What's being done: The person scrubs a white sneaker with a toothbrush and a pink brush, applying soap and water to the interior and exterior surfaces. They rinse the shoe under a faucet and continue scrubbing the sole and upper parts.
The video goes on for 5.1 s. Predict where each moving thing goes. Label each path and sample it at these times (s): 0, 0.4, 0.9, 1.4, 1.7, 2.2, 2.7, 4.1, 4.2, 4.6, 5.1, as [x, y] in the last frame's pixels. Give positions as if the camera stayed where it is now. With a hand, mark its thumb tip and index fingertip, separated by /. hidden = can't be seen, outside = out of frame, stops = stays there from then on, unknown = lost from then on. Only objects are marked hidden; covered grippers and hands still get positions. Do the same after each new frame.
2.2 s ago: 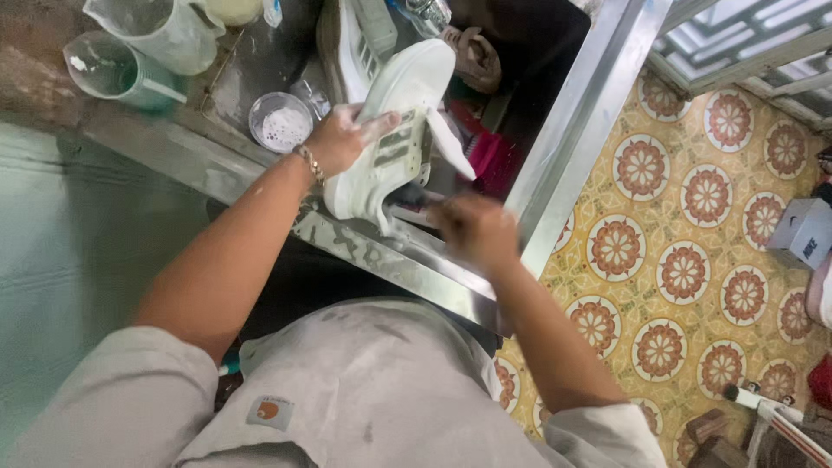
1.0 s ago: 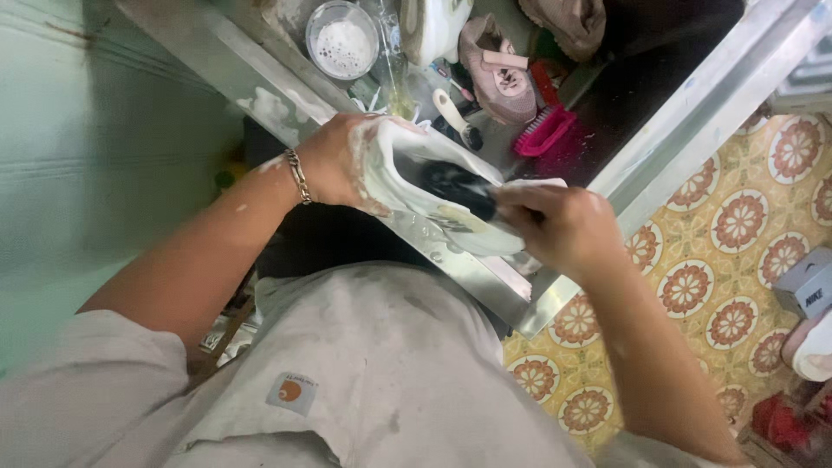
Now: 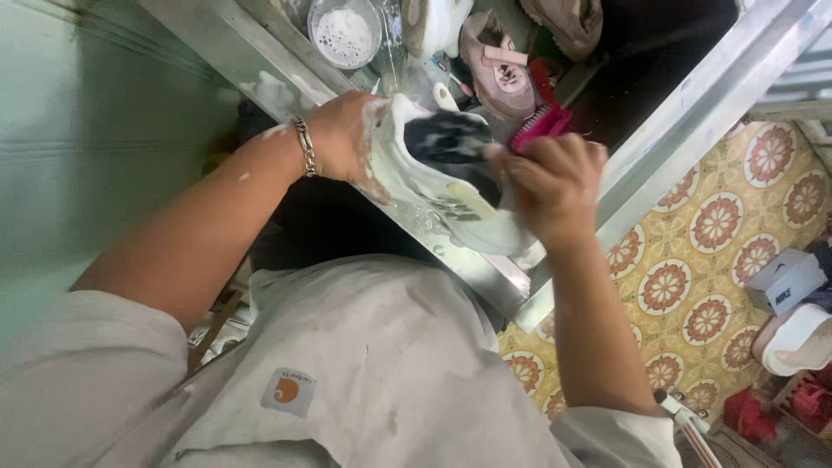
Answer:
white sneaker with grey stripes: [449, 185] [450, 185] [448, 184] [439, 183] [440, 188] [450, 209] [448, 206] [443, 211] [435, 204] [427, 201] [434, 207]
black scrub brush: [458, 140] [497, 139] [467, 134] [452, 177] [453, 179] [448, 211] [454, 209] [469, 227] [435, 203] [426, 197] [436, 212]
left hand: [392, 202]/[414, 122] [394, 198]/[413, 120] [393, 208]/[409, 137] [417, 208]/[424, 149] [426, 206]/[425, 149] [406, 217]/[427, 157] [408, 214]/[419, 154] [401, 217]/[421, 162] stops
right hand: [496, 155]/[498, 168] [543, 160]/[534, 177] [504, 153]/[506, 171] [469, 198]/[468, 198] [468, 196]/[464, 195] [495, 237]/[478, 229] [500, 230]/[485, 221] [511, 249]/[501, 246] [474, 226]/[465, 226] [462, 222]/[453, 216] [480, 253]/[459, 236]

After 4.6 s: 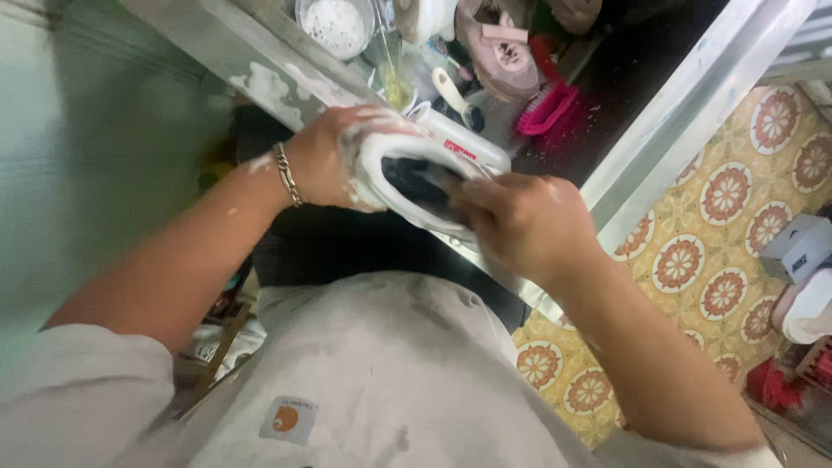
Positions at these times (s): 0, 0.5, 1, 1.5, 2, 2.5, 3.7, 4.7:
white sneaker with grey stripes: [435, 186] [443, 193] [443, 195] [435, 198] [342, 106] [331, 109] [260, 71] [260, 72]
black scrub brush: [433, 183] [446, 198] [472, 211] [544, 207] hidden hidden hidden hidden
blue and pink toothbrush: [450, 56] [450, 56] [450, 56] hidden hidden hidden outside outside
left hand: [404, 204]/[425, 134] [401, 204]/[421, 139] [403, 207]/[421, 139] [369, 205]/[395, 131] [274, 102]/outside [263, 124]/[215, 12] [201, 18]/outside [247, 83]/outside
right hand: [474, 207]/[464, 201] [497, 238]/[473, 222] [527, 240]/[513, 233] [587, 236]/[582, 229] [484, 57]/outside [444, 60]/[449, 66] [371, 25]/[391, 43] outside

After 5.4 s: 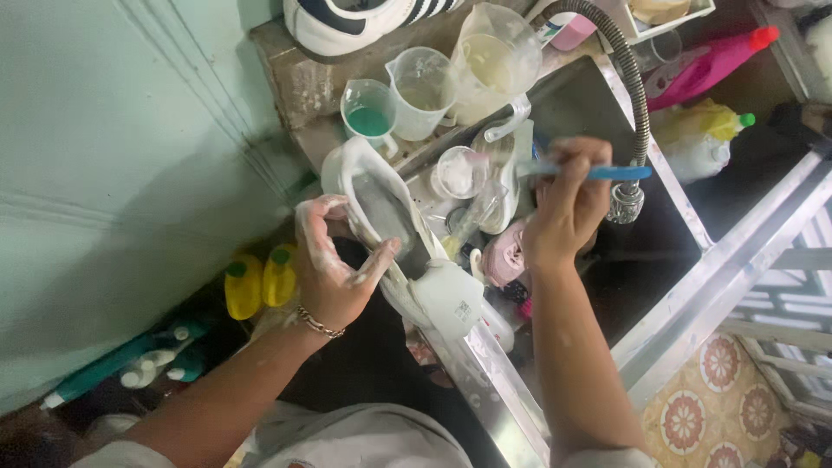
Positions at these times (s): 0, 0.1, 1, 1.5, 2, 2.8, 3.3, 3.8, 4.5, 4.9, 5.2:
blue and pink toothbrush: [582, 172] [535, 120] [477, 99] [429, 143] [423, 154] [431, 163] [435, 160] [457, 85] [484, 157] [438, 181] [418, 172]
left hand: [394, 241]/[344, 198] [393, 241]/[343, 199] [396, 249]/[351, 211] [396, 247]/[347, 205] [393, 252]/[347, 206] [389, 251]/[336, 214] [387, 251]/[331, 196] [389, 253]/[351, 239] stops
right hand: [586, 163]/[555, 153] [544, 115]/[560, 112] [502, 89]/[504, 94] [455, 132]/[464, 137] [446, 136]/[455, 143] [455, 144]/[465, 149] [438, 142]/[454, 148] [448, 84]/[453, 90] [506, 138]/[532, 150] [445, 165]/[461, 171] [428, 160]/[445, 179]

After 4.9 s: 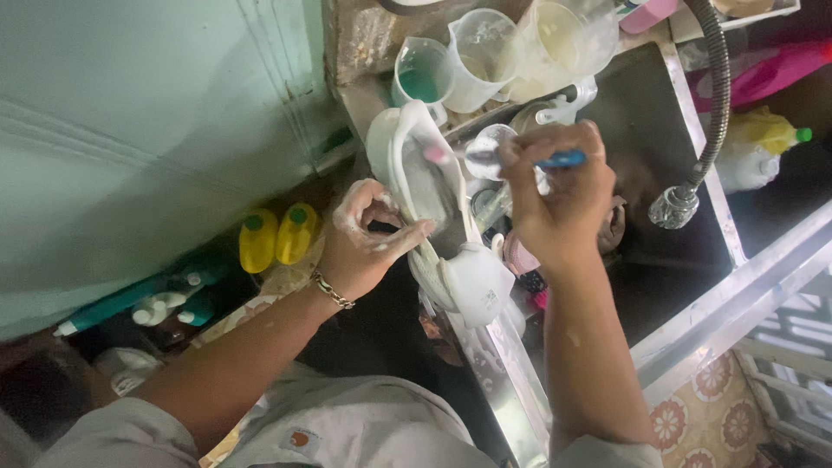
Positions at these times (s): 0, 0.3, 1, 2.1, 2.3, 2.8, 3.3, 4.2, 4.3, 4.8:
white sneaker with grey stripes: [439, 214] [438, 215] [422, 193] [442, 216] stops
blue and pink toothbrush: [502, 157] [483, 145] [435, 187] [560, 113] [493, 141] [483, 135] [540, 65] [478, 176] [474, 160] [499, 191]
left hand: [428, 224]/[389, 209] [427, 221]/[386, 208] [429, 224]/[387, 209] [429, 227]/[397, 218] [435, 227]/[400, 220] [429, 229]/[403, 219] [416, 226]/[399, 237] [428, 225]/[406, 231] stops
right hand: [512, 142]/[530, 150] [494, 133]/[511, 157] [442, 205]/[454, 227] [598, 110]/[613, 136] [525, 139]/[547, 155] [518, 129]/[532, 140] [558, 51]/[580, 66] [514, 168]/[536, 184] [509, 155]/[532, 174] [512, 188]/[543, 223]

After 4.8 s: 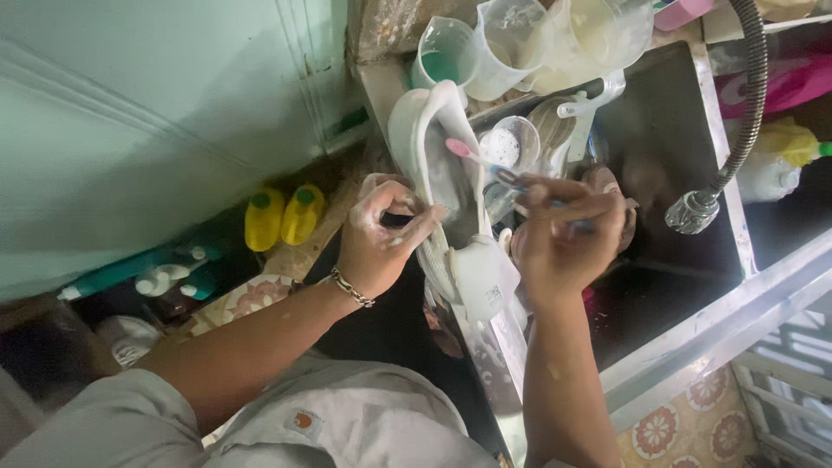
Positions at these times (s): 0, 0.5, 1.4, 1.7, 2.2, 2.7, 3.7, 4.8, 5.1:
white sneaker with grey stripes: [452, 205] [451, 203] [454, 201] [453, 203] [456, 203] [450, 201] [440, 184] [448, 201] [450, 200]
blue and pink toothbrush: [514, 179] [558, 56] [578, 121] [519, 123] [522, 153] [541, 50] [478, 160] [532, 51] [558, 54]
left hand: [440, 211]/[413, 217] [436, 210]/[412, 210] [443, 212]/[410, 216] [443, 213]/[414, 212] [440, 211]/[413, 211] [434, 212]/[406, 181] [440, 208]/[409, 185] [428, 212]/[417, 186] [430, 211]/[412, 179]
right hand: [527, 177]/[556, 214] [565, 49]/[576, 62] [611, 103]/[651, 131] [535, 110]/[570, 132] [523, 140]/[562, 149] [530, 48]/[536, 44] [484, 155]/[499, 182] [510, 39]/[531, 48] [543, 36]/[564, 53]

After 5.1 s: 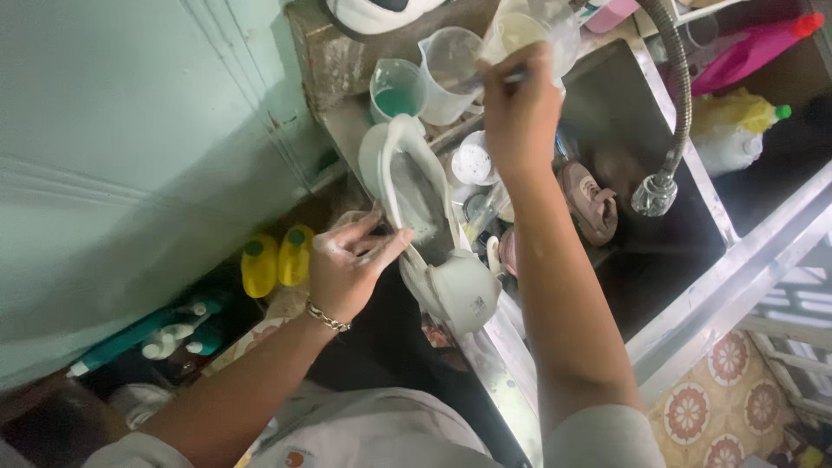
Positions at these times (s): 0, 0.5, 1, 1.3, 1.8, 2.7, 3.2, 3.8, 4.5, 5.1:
white sneaker with grey stripes: [426, 224] [430, 225] [430, 225] [432, 224] [425, 228] [743, 347] [758, 331] stops
blue and pink toothbrush: [501, 78] [468, 147] [484, 155] [492, 184] [637, 295] outside outside [700, 444] [617, 362] [640, 360]
white sneaker with grey stripes: [519, 145] [519, 145] [519, 145] [519, 145] [519, 145] [519, 145] [519, 145] [519, 145] [515, 144] [558, 232]
left hand: [408, 237]/[388, 209] [417, 235]/[394, 220] [417, 231]/[390, 218] [410, 235]/[381, 212] [407, 246]/[392, 226] [752, 332]/[733, 328] [758, 306]/[738, 269] [515, 252]/[532, 230] [523, 223]/[548, 187] [565, 283]/[557, 248]
right hand: [485, 64]/[506, 76] [504, 148]/[523, 152] [521, 154]/[542, 166] [513, 181]/[528, 205] [664, 314]/[672, 326] outside outside outside [635, 399]/[633, 396] [635, 395]/[658, 383]

